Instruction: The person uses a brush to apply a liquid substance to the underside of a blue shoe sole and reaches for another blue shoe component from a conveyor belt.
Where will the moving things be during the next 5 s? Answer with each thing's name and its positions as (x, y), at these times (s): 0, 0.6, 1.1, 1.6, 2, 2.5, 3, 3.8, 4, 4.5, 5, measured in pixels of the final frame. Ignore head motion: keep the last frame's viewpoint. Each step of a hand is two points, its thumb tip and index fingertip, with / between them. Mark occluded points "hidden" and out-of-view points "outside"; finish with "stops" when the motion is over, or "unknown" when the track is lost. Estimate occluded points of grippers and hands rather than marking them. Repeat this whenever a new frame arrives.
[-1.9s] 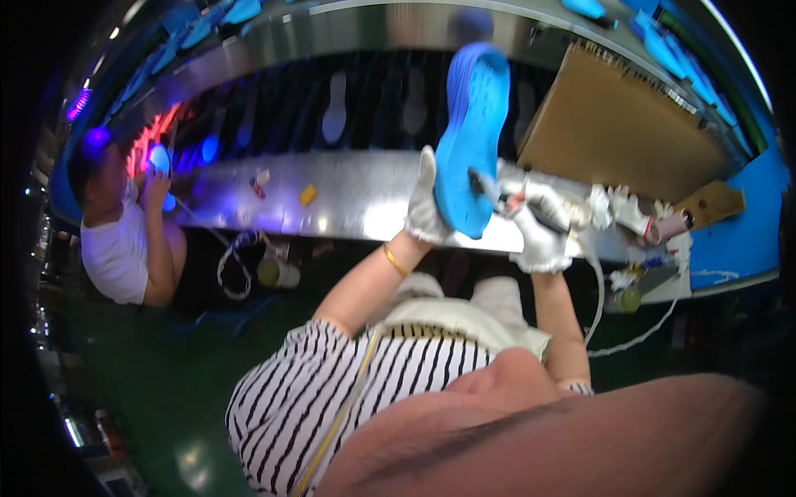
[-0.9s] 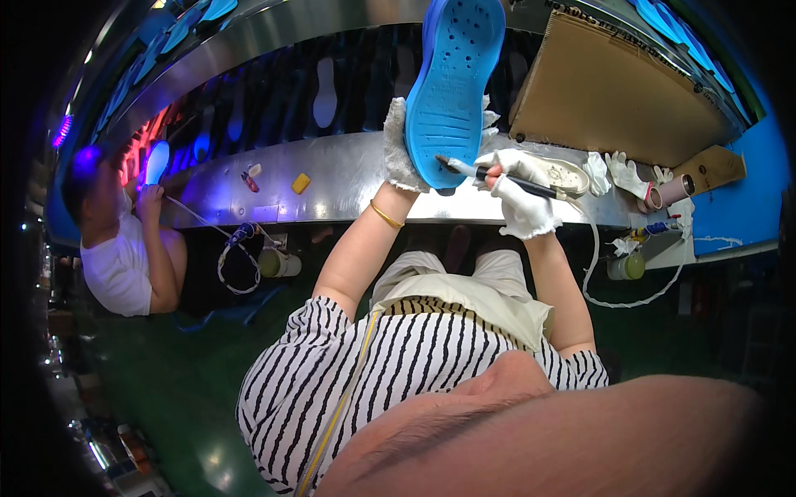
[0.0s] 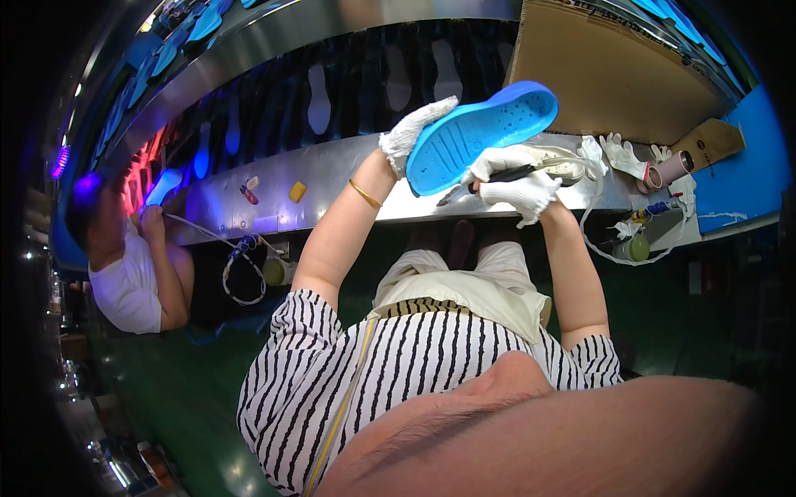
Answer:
blue shoe sole: (480, 134) (485, 154) (480, 150) (466, 130) (466, 133) (460, 104) hidden hidden hidden hidden hidden
blue shoe sole: outside outside outside outside outside outside outside outside (296, 74) (441, 205) (459, 195)
black-handled brush with hose: (495, 180) (516, 178) (564, 130) (518, 180) (531, 169) (520, 175) (573, 168) (557, 173) (541, 172) (518, 173) (494, 166)
left hand: (450, 99)/(473, 120) (468, 114)/(489, 145) (447, 117)/(484, 140) (431, 103)/(472, 117) (430, 109)/(469, 119) (412, 78)/(463, 90) outside (191, 11)/outside (160, 40)/(211, 28) (390, 145)/(466, 154) (408, 147)/(457, 141)
right hand: (482, 192)/(483, 184) (507, 189)/(506, 183) (552, 132)/(554, 126) (509, 181)/(509, 172) (527, 165)/(526, 155) (514, 179)/(521, 167) (559, 169)/(572, 161) (540, 173)/(547, 162) (525, 170)/(530, 160) (504, 172)/(509, 160) (472, 169)/(478, 155)

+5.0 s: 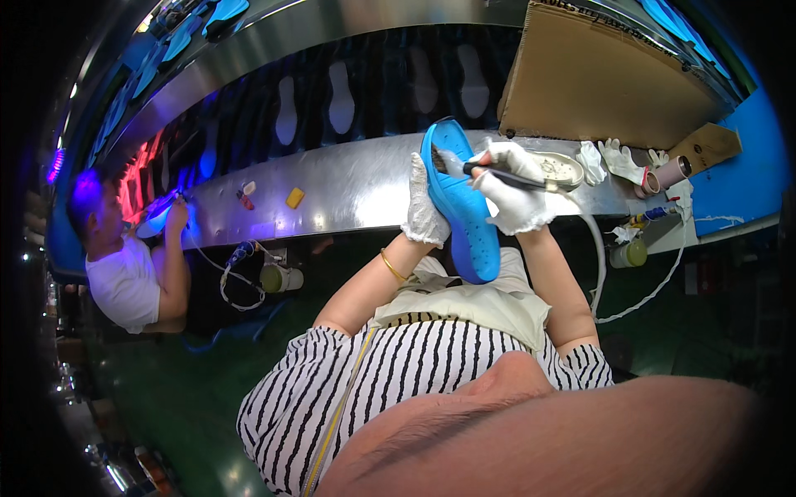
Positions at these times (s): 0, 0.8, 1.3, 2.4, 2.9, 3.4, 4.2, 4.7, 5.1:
blue shoe sole: (461, 201) (447, 211) (415, 148) (473, 139) (462, 149) (412, 120) (453, 186) (434, 165) (457, 141)
black-handled brush with hose: (498, 174) (501, 220) (479, 218) (489, 210) (507, 189) (527, 176) (488, 193) (486, 205) (494, 214)
left hand: (410, 153)/(459, 147) (410, 187)/(459, 195) (366, 152)/(444, 133) (460, 105)/(481, 120) (470, 105)/(477, 124) (348, 86)/(420, 90) (414, 150)/(457, 147) (387, 135)/(443, 132) (429, 150)/(468, 145)
right hand: (475, 176)/(481, 163) (483, 224)/(484, 217) (462, 218)/(469, 212) (477, 222)/(479, 212) (490, 201)/(492, 196) (516, 183)/(521, 170) (475, 200)/(477, 183) (470, 213)/(471, 200) (483, 213)/(486, 205)

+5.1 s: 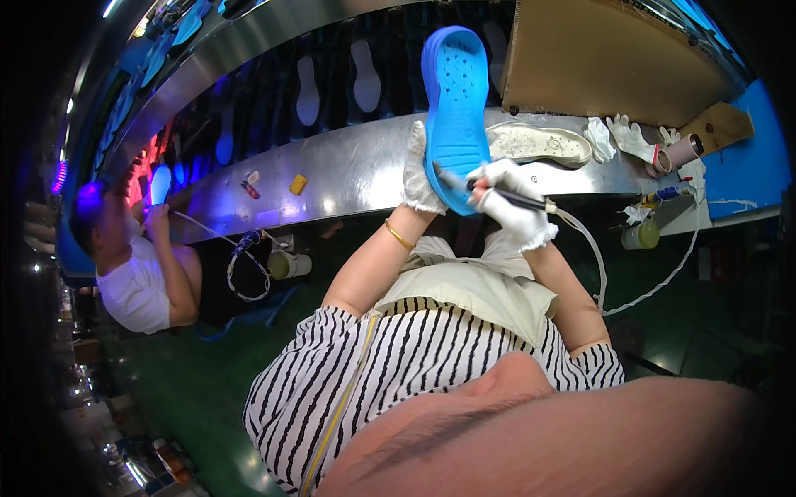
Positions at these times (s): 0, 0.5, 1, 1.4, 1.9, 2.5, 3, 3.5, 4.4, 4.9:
blue shoe sole: (456, 118) (441, 100) (435, 88) (466, 95) (492, 135) (494, 154) (466, 123) (469, 134) (476, 156) (465, 140)
black-handled brush with hose: (495, 191) (494, 187) (484, 190) (487, 182) (498, 186) (529, 178) (496, 193) (519, 153) (523, 156) (506, 167)
left hand: (427, 128)/(469, 122) (383, 115)/(454, 94) (377, 94)/(442, 83) (405, 85)/(450, 93) (464, 97)/(484, 117) (482, 112)/(498, 140) (420, 113)/(474, 119) (428, 126)/(467, 124) (437, 146)/(487, 145) (421, 138)/(463, 137)
right hand: (483, 191)/(486, 182) (475, 197)/(477, 191) (475, 195)/(475, 191) (480, 187)/(482, 176) (488, 200)/(486, 188) (514, 184)/(510, 179) (477, 202)/(476, 193) (495, 158)/(496, 148) (515, 147)/(514, 135) (492, 163)/(496, 157)

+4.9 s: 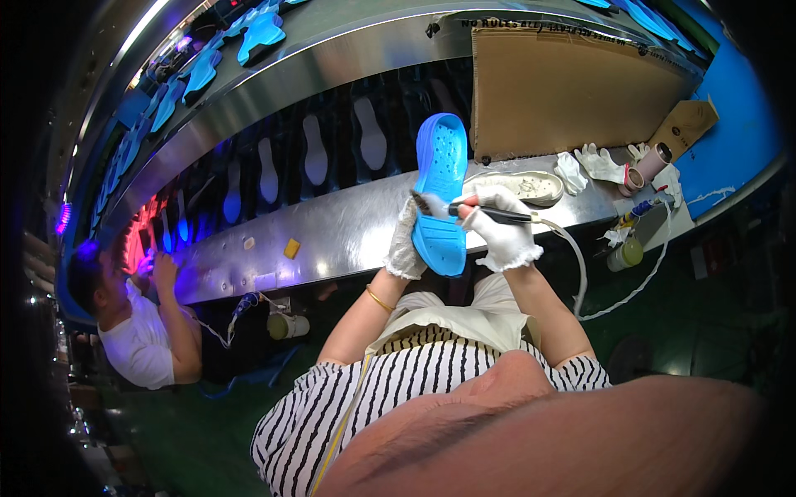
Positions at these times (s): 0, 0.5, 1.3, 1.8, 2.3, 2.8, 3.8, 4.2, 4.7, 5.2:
blue shoe sole: (440, 193) outside outside outside outside hidden hidden hidden hidden hidden
blue shoe sole: (261, 36) (261, 36) (271, 29) (257, 159) (401, 250) (423, 236) (403, 215) (356, 180) (381, 166) (426, 189)
black-handled brush with hose: (479, 212) (559, 192) (518, 194) (500, 201) (481, 207) (452, 203) (464, 239) (447, 235) (453, 239) (458, 241)
left hand: (402, 195)/(440, 190) (371, 2)/outside (280, 50)/(272, 46) (126, 150)/(174, 158) (352, 204)/(415, 195) (369, 200)/(409, 182) (363, 213)/(424, 200) (317, 197)/(387, 153) (338, 190)/(404, 161) (425, 155)/(440, 169)
right hand: (465, 211)/(469, 204) (549, 186)/(555, 180) (505, 198)/(513, 186) (486, 205)/(493, 184) (467, 211)/(471, 197) (436, 207)/(438, 189) (450, 243)/(450, 234) (436, 242)/(438, 233) (449, 252)/(447, 243) (451, 255)/(445, 244)

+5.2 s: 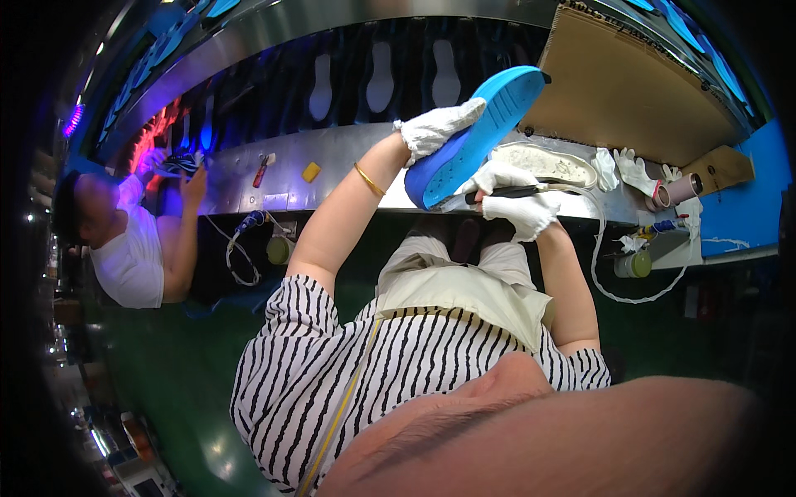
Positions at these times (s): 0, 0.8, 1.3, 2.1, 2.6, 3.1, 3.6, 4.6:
blue shoe sole: (475, 137) (442, 74) (462, 164) (448, 138) (445, 139) (460, 107) (440, 91) (479, 91)
black-handled brush with hose: (495, 195) (530, 153) (533, 148) (484, 199) (499, 179) (502, 186) (489, 191) (508, 182)
left hand: (483, 104)/(489, 124) (402, 52)/(453, 64) (433, 131)/(478, 132) (406, 108)/(459, 108) (396, 99)/(456, 106) (405, 112)/(471, 105) (385, 105)/(457, 87) (425, 76)/(486, 87)
right hand: (484, 207)/(482, 194) (518, 161)/(523, 152) (518, 144)/(523, 134) (471, 196)/(473, 180) (486, 180)/(487, 172) (489, 185)/(491, 178) (477, 193)/(480, 185) (498, 189)/(501, 177)

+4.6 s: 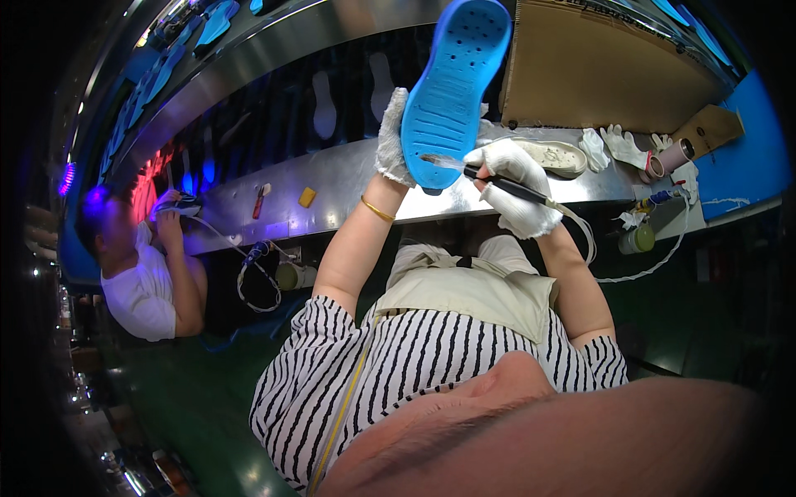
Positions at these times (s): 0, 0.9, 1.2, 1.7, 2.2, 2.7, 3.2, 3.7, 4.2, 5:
blue shoe sole: (453, 94) (483, 148) (476, 146) (461, 135) (459, 129) (449, 118) (451, 116) (438, 99) outside outside
black-handled brush with hose: (493, 179) (520, 166) (545, 125) (523, 136) (520, 123) (518, 127) (521, 138) (525, 150) (580, 153) (539, 145)
left hand: (398, 89)/(459, 90) (467, 111)/(486, 138) (446, 114)/(484, 135) (423, 108)/(469, 120) (417, 120)/(463, 124) (410, 123)/(456, 120) (414, 126)/(453, 121) (394, 104)/(453, 104) outside outside
right hand: (484, 187)/(485, 175) (514, 177)/(512, 169) (539, 125)/(539, 118) (515, 140)/(517, 134) (505, 117)/(507, 113) (500, 120)/(502, 116) (505, 132)/(507, 126) (518, 143)/(518, 139) (577, 141)/(574, 140) (523, 147)/(530, 132)

